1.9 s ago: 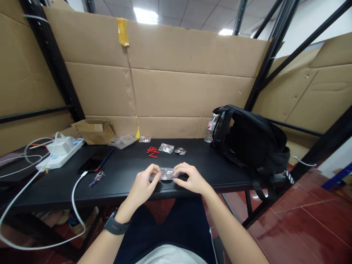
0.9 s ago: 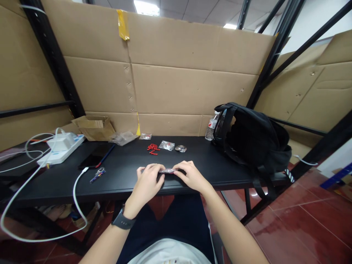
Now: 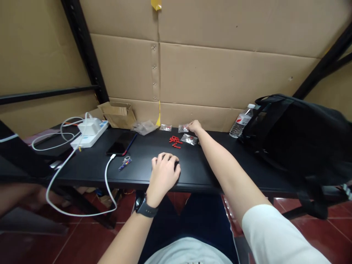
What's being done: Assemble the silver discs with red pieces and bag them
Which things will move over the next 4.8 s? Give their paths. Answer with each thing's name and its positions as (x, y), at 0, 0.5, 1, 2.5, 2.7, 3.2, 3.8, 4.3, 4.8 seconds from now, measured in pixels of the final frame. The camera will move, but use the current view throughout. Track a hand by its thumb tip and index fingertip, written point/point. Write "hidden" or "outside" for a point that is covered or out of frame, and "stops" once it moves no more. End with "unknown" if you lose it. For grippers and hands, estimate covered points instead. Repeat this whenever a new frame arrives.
small clear bag of discs: (189, 139) (189, 139) (189, 139) (192, 131) stops
silver disc: hidden hidden hidden hidden hidden hidden (205, 133) (204, 131) (197, 130)
left hand: (177, 164)/(179, 163) (179, 164)/(179, 162) (179, 165)/(180, 162) (181, 166)/(182, 163) (178, 165)/(181, 163) (180, 147)/(180, 150) (184, 143)/(188, 141) (193, 136)/(193, 137) (191, 132)/(191, 133)
right hand: (183, 127)/(186, 126) (177, 131)/(183, 128) (188, 126)/(189, 125) (195, 133)/(196, 131) (203, 146)/(199, 139) (203, 145)/(202, 138) (200, 140)/(199, 132) (200, 135)/(201, 128) (194, 137)/(195, 127)

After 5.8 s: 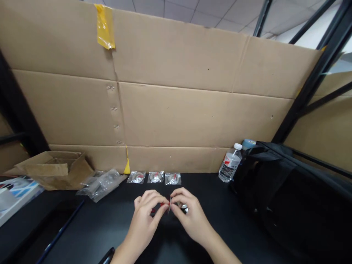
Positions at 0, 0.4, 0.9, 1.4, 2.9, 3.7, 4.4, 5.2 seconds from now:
silver disc: (169, 205) (170, 209) (170, 212) (167, 218) (166, 228) stops
silver disc: hidden hidden hidden hidden (182, 201) (169, 200) (164, 201) (169, 204)
small red plastic piece: (167, 204) (167, 209) (168, 214) (163, 224) (167, 229) stops
left hand: (167, 203)/(168, 207) (168, 207)/(169, 212) (168, 211)/(169, 219) (162, 230)/(169, 216) (153, 209)/(154, 213) (164, 202)/(166, 200) (165, 202)/(167, 202) (167, 205)/(167, 207)
right hand: (171, 206)/(169, 208) (169, 214)/(166, 220) (170, 215)/(166, 225) (171, 223)/(171, 232) (186, 203)/(184, 200) (167, 212)/(171, 200) (164, 218)/(169, 203) (171, 207)/(170, 209)

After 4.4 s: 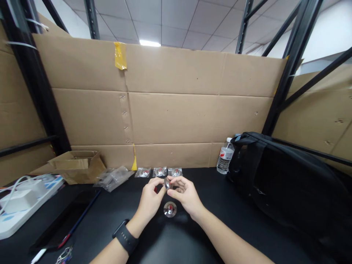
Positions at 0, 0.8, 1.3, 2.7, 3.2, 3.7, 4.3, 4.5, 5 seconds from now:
small clear plastic bag: hidden hidden hidden (121, 176) (116, 172) (128, 166) (166, 184) stops
silver disc: (170, 210) (170, 210) (170, 210) (170, 210) (170, 210) (170, 210) (170, 209) (171, 211) (169, 194)
silver disc: (167, 183) (172, 187) (173, 188) (172, 195) (172, 195) (172, 195) (175, 198) (175, 198) (174, 189)
small red plastic piece: (171, 208) (171, 208) (171, 208) (171, 208) (171, 208) (171, 208) (170, 207) (171, 208) (168, 193)
small red plastic piece: (164, 184) (170, 187) (171, 189) (173, 193) (173, 193) (173, 193) (177, 195) (177, 195) (176, 188)
left hand: (168, 185)/(169, 185) (170, 188)/(170, 190) (172, 196)/(174, 186) (122, 174)/(121, 167) (114, 166)/(113, 166) (127, 163)/(126, 162) (168, 208)/(174, 207) (173, 209)/(173, 214) (168, 192)/(167, 196)
right hand: (168, 193)/(171, 185) (173, 188)/(173, 191) (173, 192)/(174, 194) (177, 191)/(175, 185) (178, 191)/(176, 184) (176, 193)/(174, 188) (177, 196)/(176, 196) (177, 197)/(178, 197) (178, 188)/(178, 189)

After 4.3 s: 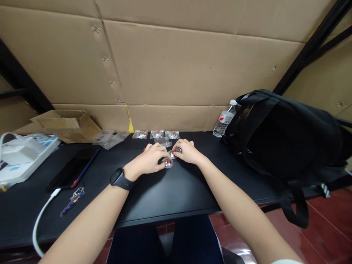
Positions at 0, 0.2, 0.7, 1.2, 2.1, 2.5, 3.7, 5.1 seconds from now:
small clear plastic bag: (163, 142) (163, 142) (163, 142) (163, 143) (163, 144) (166, 151) (165, 151) (169, 155)
silver disc: (168, 163) (168, 164) (167, 151) (166, 143) (182, 137) (182, 153) (169, 156) hidden
silver disc: (172, 155) (173, 155) (172, 148) (169, 144) (183, 137) (183, 151) (170, 155) hidden
small red plastic piece: (168, 161) (168, 161) (166, 150) (165, 142) hidden hidden hidden hidden
small red plastic piece: (174, 153) (174, 153) (174, 147) (171, 141) (187, 137) (182, 150) hidden hidden
left hand: (166, 161)/(172, 161) (171, 162)/(170, 166) (166, 149)/(165, 153) (164, 141)/(165, 141) (164, 156)/(165, 154) (164, 167)/(173, 162) (161, 171)/(173, 165) (165, 155)/(166, 153)
right hand: (174, 153)/(174, 153) (174, 154)/(175, 154) (175, 146)/(175, 147) (170, 144)/(171, 144) (181, 142)/(180, 132) (180, 159)/(177, 153) (174, 157)/(174, 151) (175, 155)/(174, 152)

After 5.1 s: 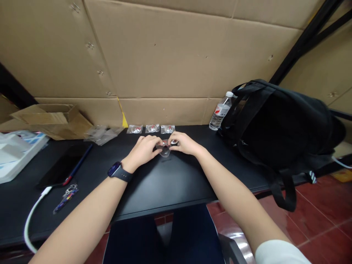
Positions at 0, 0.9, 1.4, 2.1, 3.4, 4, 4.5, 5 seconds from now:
small clear plastic bag: (164, 149) (164, 144) (163, 138) (186, 130) (184, 128) stops
silver disc: (172, 140) (172, 140) (172, 140) (172, 140) (164, 147) (164, 153) (167, 155) (164, 147)
left hand: (160, 149)/(162, 147) (158, 143)/(160, 143) (159, 141)/(159, 142) (168, 150)/(172, 146) (145, 152)/(145, 152) (152, 142)/(152, 143) (154, 140)/(154, 141) (153, 138)/(153, 139)
right hand: (171, 149)/(170, 146) (169, 150)/(165, 145) (165, 142)/(166, 140) (190, 132)/(193, 126) (167, 153)/(164, 145) (164, 159)/(166, 149) (173, 160)/(162, 154) (168, 153)/(160, 145)

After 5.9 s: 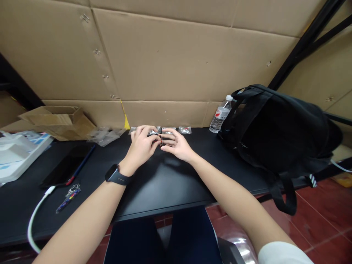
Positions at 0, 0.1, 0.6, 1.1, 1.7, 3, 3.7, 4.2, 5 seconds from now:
silver disc: (162, 140) (160, 140) (161, 139) (163, 140) (169, 151) (174, 154) stops
silver disc: hidden hidden hidden hidden hidden (188, 140) (189, 140) (184, 134) (162, 137)
small red plastic piece: (159, 141) (159, 141) (159, 140) (163, 142) (171, 149) (175, 153) stops
small red plastic piece: hidden hidden hidden hidden hidden (149, 146) (156, 143) (159, 141) (160, 137)
left hand: (158, 141)/(160, 142) (158, 141)/(159, 142) (158, 140)/(159, 141) (160, 139)/(162, 137) (155, 144)/(157, 140) (147, 145)/(147, 147) (156, 145)/(157, 144) (159, 140)/(158, 142) (160, 137)/(160, 137)
right hand: (161, 150)/(162, 132) (161, 149)/(163, 132) (162, 143)/(161, 139) (164, 145)/(167, 139) (173, 150)/(170, 146) (186, 142)/(185, 139) (190, 146)/(186, 139) (184, 139)/(183, 130) (164, 146)/(163, 130)

